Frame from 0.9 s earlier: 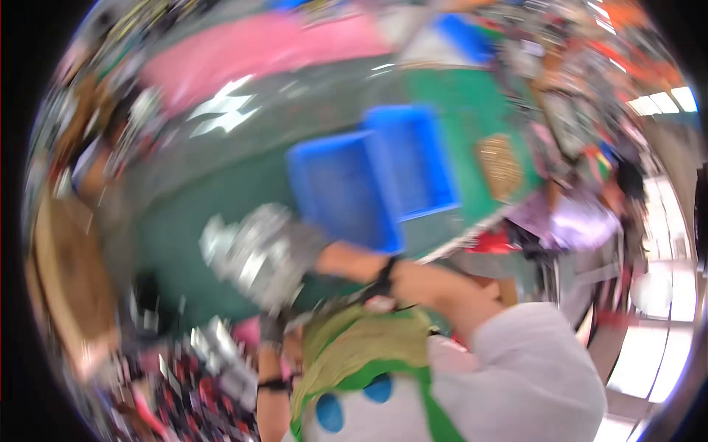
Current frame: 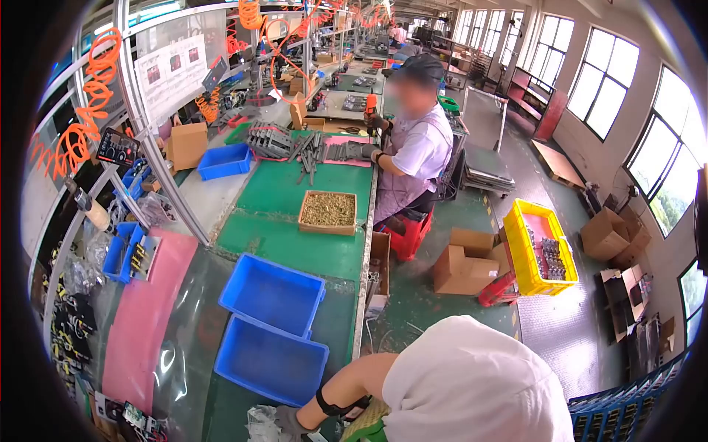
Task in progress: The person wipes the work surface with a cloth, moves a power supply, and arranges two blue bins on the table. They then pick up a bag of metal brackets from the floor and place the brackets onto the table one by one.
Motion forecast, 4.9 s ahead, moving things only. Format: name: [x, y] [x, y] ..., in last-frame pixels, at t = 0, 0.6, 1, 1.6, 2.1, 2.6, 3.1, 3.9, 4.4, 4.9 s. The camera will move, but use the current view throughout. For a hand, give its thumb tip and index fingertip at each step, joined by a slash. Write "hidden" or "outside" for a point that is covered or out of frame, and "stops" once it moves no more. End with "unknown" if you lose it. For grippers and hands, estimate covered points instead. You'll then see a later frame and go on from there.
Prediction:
clear plastic bag: [263, 423] [269, 440] outside [360, 340] [528, 373] [480, 422] [422, 259] hidden hidden hidden
white packing strap: hidden hidden hidden [429, 347] [429, 347] [429, 347] [429, 347] [429, 347] [429, 347] [385, 251]
small metal bracket: hidden hidden outside [339, 425] [437, 318] [440, 308] hidden hidden hidden hidden
left hand: [281, 415]/[274, 408] outside outside [338, 417]/[339, 415] [440, 313]/[439, 313] [445, 309]/[441, 305] [420, 325]/[415, 327] [423, 360]/[410, 360] [435, 359]/[423, 360] [455, 339]/[442, 336]
right hand: [288, 430]/[287, 429] [274, 427]/[270, 418] outside [388, 330]/[378, 317] [536, 364]/[535, 364] [492, 413]/[489, 415] [433, 260]/[430, 246] [413, 331]/[411, 331] [416, 356]/[414, 356] [399, 239]/[395, 242]

